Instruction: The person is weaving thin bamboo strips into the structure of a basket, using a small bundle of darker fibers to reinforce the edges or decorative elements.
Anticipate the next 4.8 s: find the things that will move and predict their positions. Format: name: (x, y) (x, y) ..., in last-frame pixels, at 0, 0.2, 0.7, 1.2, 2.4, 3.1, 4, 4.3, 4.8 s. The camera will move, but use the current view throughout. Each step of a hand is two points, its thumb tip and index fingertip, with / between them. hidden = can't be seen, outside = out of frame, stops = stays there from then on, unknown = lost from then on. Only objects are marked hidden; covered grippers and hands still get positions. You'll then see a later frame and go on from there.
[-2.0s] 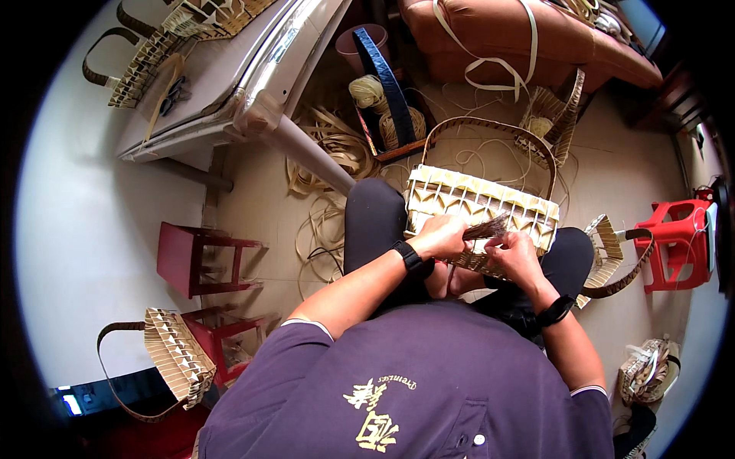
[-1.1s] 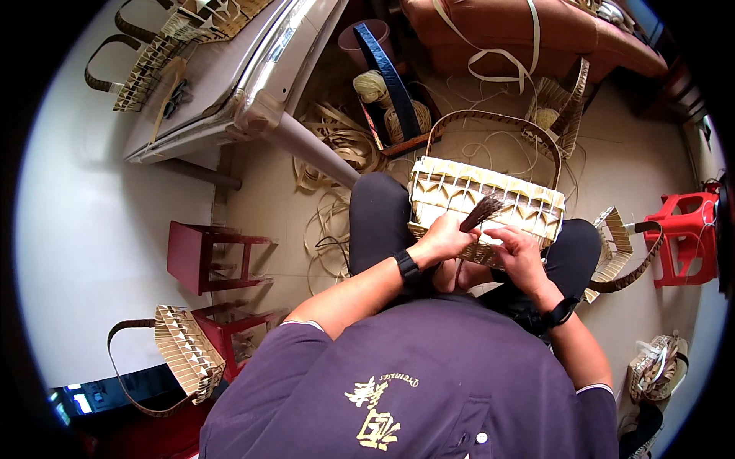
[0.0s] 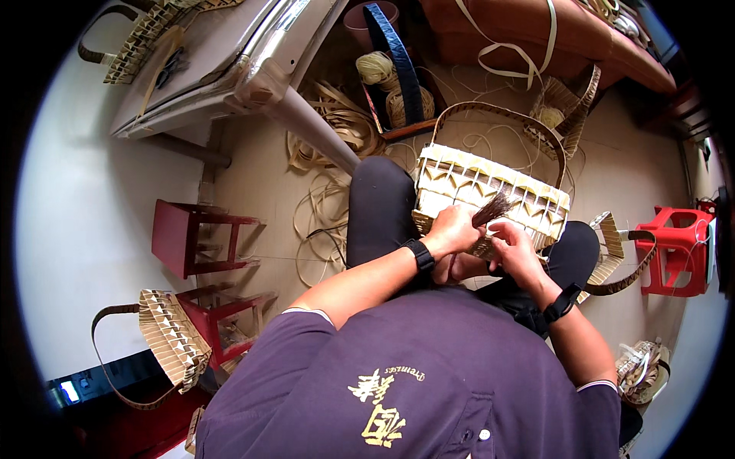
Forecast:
bundle of dark brown fibers: (478, 219) (475, 218) (475, 218) (476, 222) (471, 210) (474, 208) (454, 193) (440, 193) (450, 201)
left hand: (491, 241)/(486, 235) (488, 240)/(483, 236) (481, 239)/(480, 238) (473, 241)/(471, 237) (479, 238)/(465, 230) (498, 236)/(490, 234) (472, 212)/(472, 209) (457, 215)/(456, 211) (463, 221)/(458, 222)
right hand: (502, 245)/(494, 236) (501, 243)/(493, 233) (499, 248)/(485, 236) (487, 244)/(479, 239) (490, 250)/(478, 241) (506, 210)/(503, 214) (505, 228)/(498, 226) (494, 227)/(490, 227) (482, 217)/(477, 218)

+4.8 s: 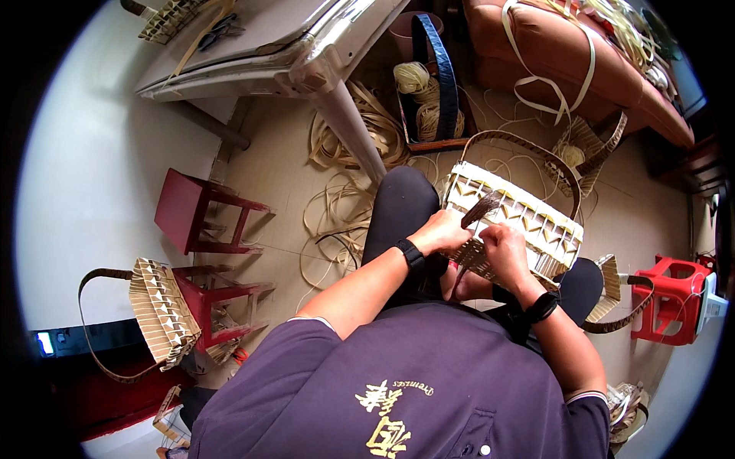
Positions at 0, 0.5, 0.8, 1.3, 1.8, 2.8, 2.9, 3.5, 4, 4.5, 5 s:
bundle of dark brown fibers: (466, 220) (464, 223) (463, 225) (462, 225) (464, 224) (460, 218) (458, 217) (465, 216) (426, 196) (454, 219) (438, 208)
left hand: (477, 241)/(470, 242) (481, 240)/(475, 236) (481, 242)/(473, 238) (481, 243)/(475, 236) (476, 244)/(469, 242) (467, 241)/(462, 236) (467, 240)/(461, 235) (472, 238)/(462, 233) (451, 197)/(463, 199) (479, 230)/(488, 230) (461, 216)/(470, 220)
right hand: (496, 241)/(491, 241) (493, 253)/(487, 250) (495, 249)/(487, 234) (491, 249)/(483, 238) (488, 257)/(476, 242) (474, 260)/(467, 247) (474, 259)/(466, 247) (481, 251)/(474, 239) (492, 247)/(491, 246) (502, 214)/(497, 213) (507, 216)/(506, 216)

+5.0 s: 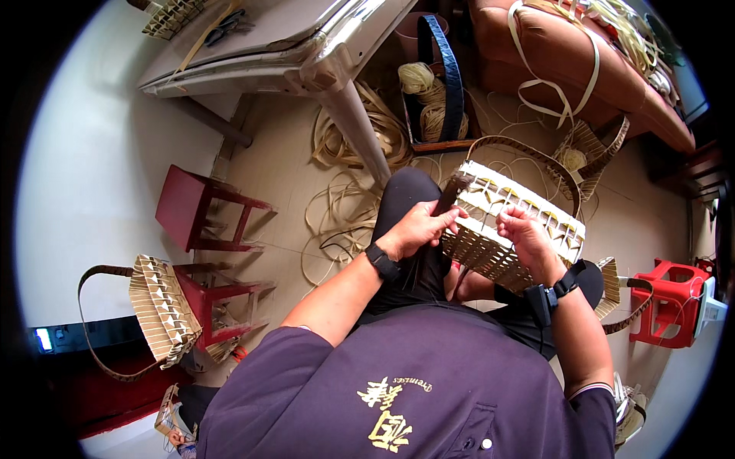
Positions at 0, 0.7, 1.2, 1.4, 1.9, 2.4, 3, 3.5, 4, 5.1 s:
bundle of dark brown fibers: (442, 209) (439, 198) (454, 200) (456, 201) (463, 203) (459, 202) (454, 203) (441, 199) (431, 201) (441, 197)
left hand: (465, 216)/(474, 221) (461, 216)/(463, 222) (474, 223)/(476, 223) (474, 224)/(476, 226) (482, 222)/(480, 228) (480, 222)/(476, 226) (473, 219)/(467, 218) (470, 219)/(467, 219) (461, 219)/(457, 221) (462, 222)/(460, 219)
right hand: (510, 218)/(509, 217) (529, 212)/(527, 216) (492, 214)/(489, 212) (492, 210)/(491, 210) (483, 213)/(490, 209) (490, 214)/(486, 211) (488, 223)/(483, 220) (483, 221)/(477, 218) (476, 229)/(470, 227) (476, 236)/(475, 236)

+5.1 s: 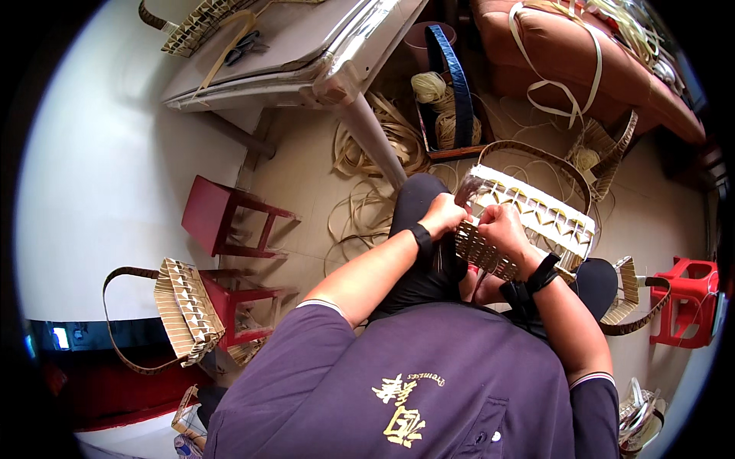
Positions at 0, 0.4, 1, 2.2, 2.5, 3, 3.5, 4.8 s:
bundle of dark brown fibers: (458, 203) (445, 211) (442, 211) (434, 220) (435, 221) (436, 220) (444, 217) (455, 217)
left hand: (480, 227)/(477, 224) (469, 224)/(475, 225) (467, 225)/(474, 226) (465, 230)/(462, 221) (466, 228)/(464, 222) (467, 226)/(462, 222) (466, 231)/(462, 233) (485, 231)/(476, 229)
right hand: (493, 240)/(492, 240) (489, 242)/(488, 240) (486, 237)/(484, 236) (492, 236)/(491, 234) (493, 236)/(491, 234) (490, 238)/(489, 236) (482, 244)/(480, 242) (494, 195)/(508, 190)

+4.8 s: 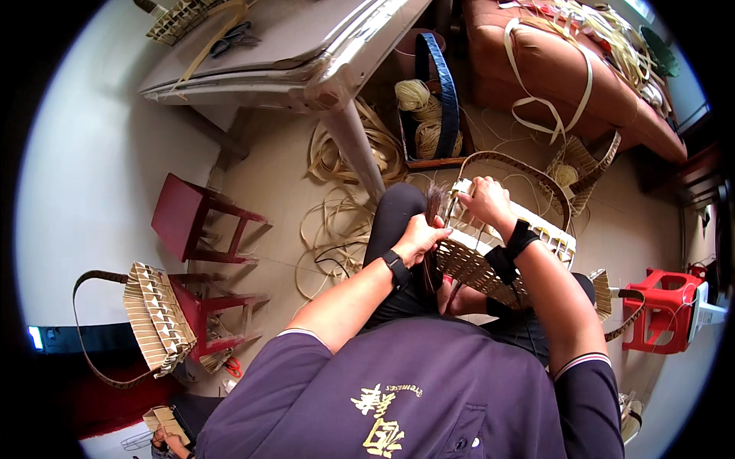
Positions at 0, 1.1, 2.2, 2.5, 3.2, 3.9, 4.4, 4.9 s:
woven bamboo basket with brown handle: (505, 244) (533, 271) (533, 271) (525, 256) (521, 250) (519, 247) stops
bundle of dark brown fibers: (431, 227) (475, 221) (515, 266) (515, 279) (515, 281) (519, 277) (512, 272) (511, 273)
left hand: (461, 242)/(452, 240) (508, 228)/(527, 242) (529, 306)/(530, 308) (517, 304)/(510, 303) (513, 307)/(513, 292) (515, 297)/(525, 276) (509, 291)/(520, 272) (505, 293)/(508, 280)
right hand: (471, 207)/(486, 202) (592, 245)/(591, 235) (586, 321)/(584, 318) (542, 309)/(543, 309) (526, 303)/(521, 306) (523, 302)/(524, 297) (516, 315)/(518, 299) (511, 317)/(512, 299)

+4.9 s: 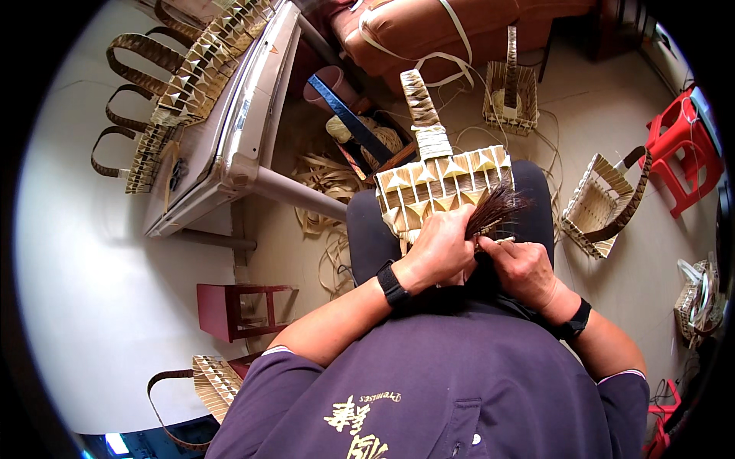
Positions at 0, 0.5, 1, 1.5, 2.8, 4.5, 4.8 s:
bundle of dark brown fibers: (475, 225) (477, 231) (483, 236) (476, 235) (469, 239) (475, 235) (479, 237)
left hand: (482, 245)/(477, 232) (480, 252)/(486, 234) (479, 260)/(489, 237) (479, 263)/(488, 238) (479, 263)/(480, 238) (485, 253)/(489, 218) (484, 257)/(488, 231)
right hand: (505, 263)/(492, 246) (508, 257)/(498, 238) (515, 255)/(500, 248) (511, 274)/(492, 254) (505, 273)/(483, 251) (528, 272)/(503, 250) (528, 275)/(502, 254)

